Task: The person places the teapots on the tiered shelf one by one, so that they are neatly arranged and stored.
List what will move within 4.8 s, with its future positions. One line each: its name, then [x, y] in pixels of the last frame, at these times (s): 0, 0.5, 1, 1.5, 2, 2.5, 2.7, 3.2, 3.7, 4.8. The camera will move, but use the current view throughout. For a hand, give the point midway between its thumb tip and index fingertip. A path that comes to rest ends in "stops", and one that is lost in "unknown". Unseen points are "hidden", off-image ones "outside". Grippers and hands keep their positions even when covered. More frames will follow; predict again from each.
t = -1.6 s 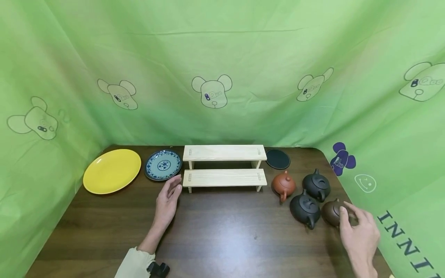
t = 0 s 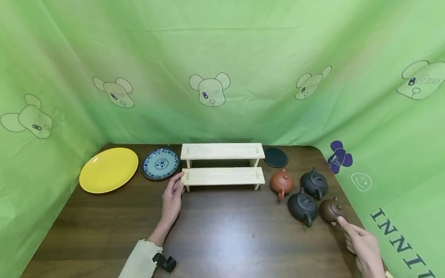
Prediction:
brown clay teapot: [331, 211] [331, 209] [336, 208] [347, 206] [346, 200] [318, 189] [302, 187] [273, 182] [249, 178] [224, 162]
right hand: [343, 224] [340, 222] [349, 220] [358, 217] [357, 213] [327, 205] [310, 204] [280, 199] [257, 195] [226, 178]

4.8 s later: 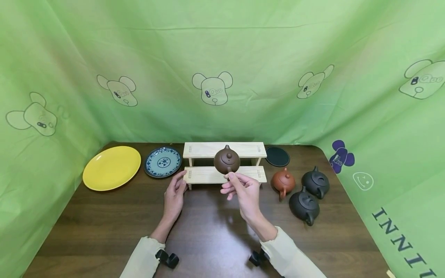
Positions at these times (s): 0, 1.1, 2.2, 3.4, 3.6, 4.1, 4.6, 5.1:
brown clay teapot: [227, 161] [211, 149] [206, 145] stops
right hand: [228, 176] [210, 160] [202, 154] [213, 157] [219, 157] [242, 159] [262, 166] [287, 173]

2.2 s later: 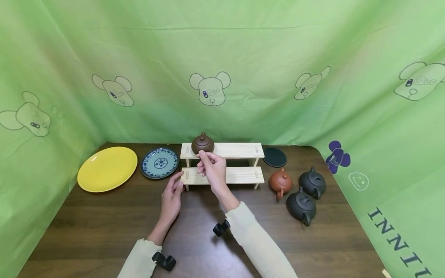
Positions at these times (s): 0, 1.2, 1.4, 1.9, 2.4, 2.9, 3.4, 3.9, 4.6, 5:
right hand: [200, 154] [210, 158] [217, 158] [240, 160] [260, 167] [285, 174] [302, 181] [318, 187] [329, 193] [331, 195]

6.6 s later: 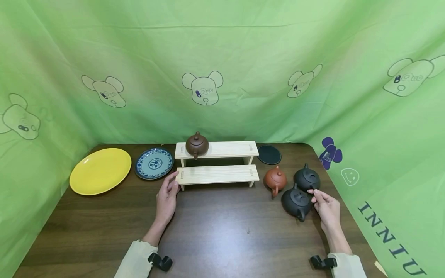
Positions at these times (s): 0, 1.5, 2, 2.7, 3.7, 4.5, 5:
black clay teapot: [307, 179] [323, 172] [321, 171] [306, 171] [275, 161] [258, 153] [249, 150]
right hand: [317, 190] [331, 185] [328, 184] [313, 185] [280, 176] [264, 166] [254, 160]

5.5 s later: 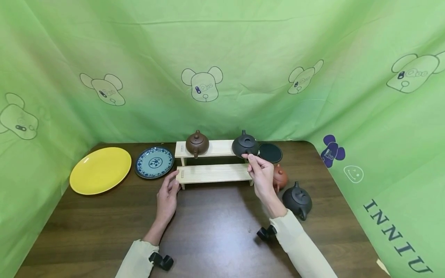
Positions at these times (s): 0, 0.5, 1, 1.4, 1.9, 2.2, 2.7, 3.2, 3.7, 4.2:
black clay teapot: [245, 146] [240, 143] stops
right hand: [249, 156] [243, 153] [239, 152] [239, 153] [240, 153] [241, 155] [249, 156] [260, 161] [271, 171] [285, 180]

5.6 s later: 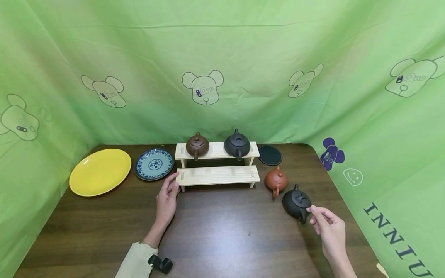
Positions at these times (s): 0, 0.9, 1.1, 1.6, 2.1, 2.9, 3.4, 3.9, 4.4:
black clay teapot: [296, 203] [297, 204] [297, 203] [297, 203] [297, 203] [301, 201] [305, 197] [287, 193] [267, 191]
right hand: [314, 211] [308, 219] [305, 220] [302, 218] [303, 219] [309, 216] [310, 212] [293, 211] [272, 209]

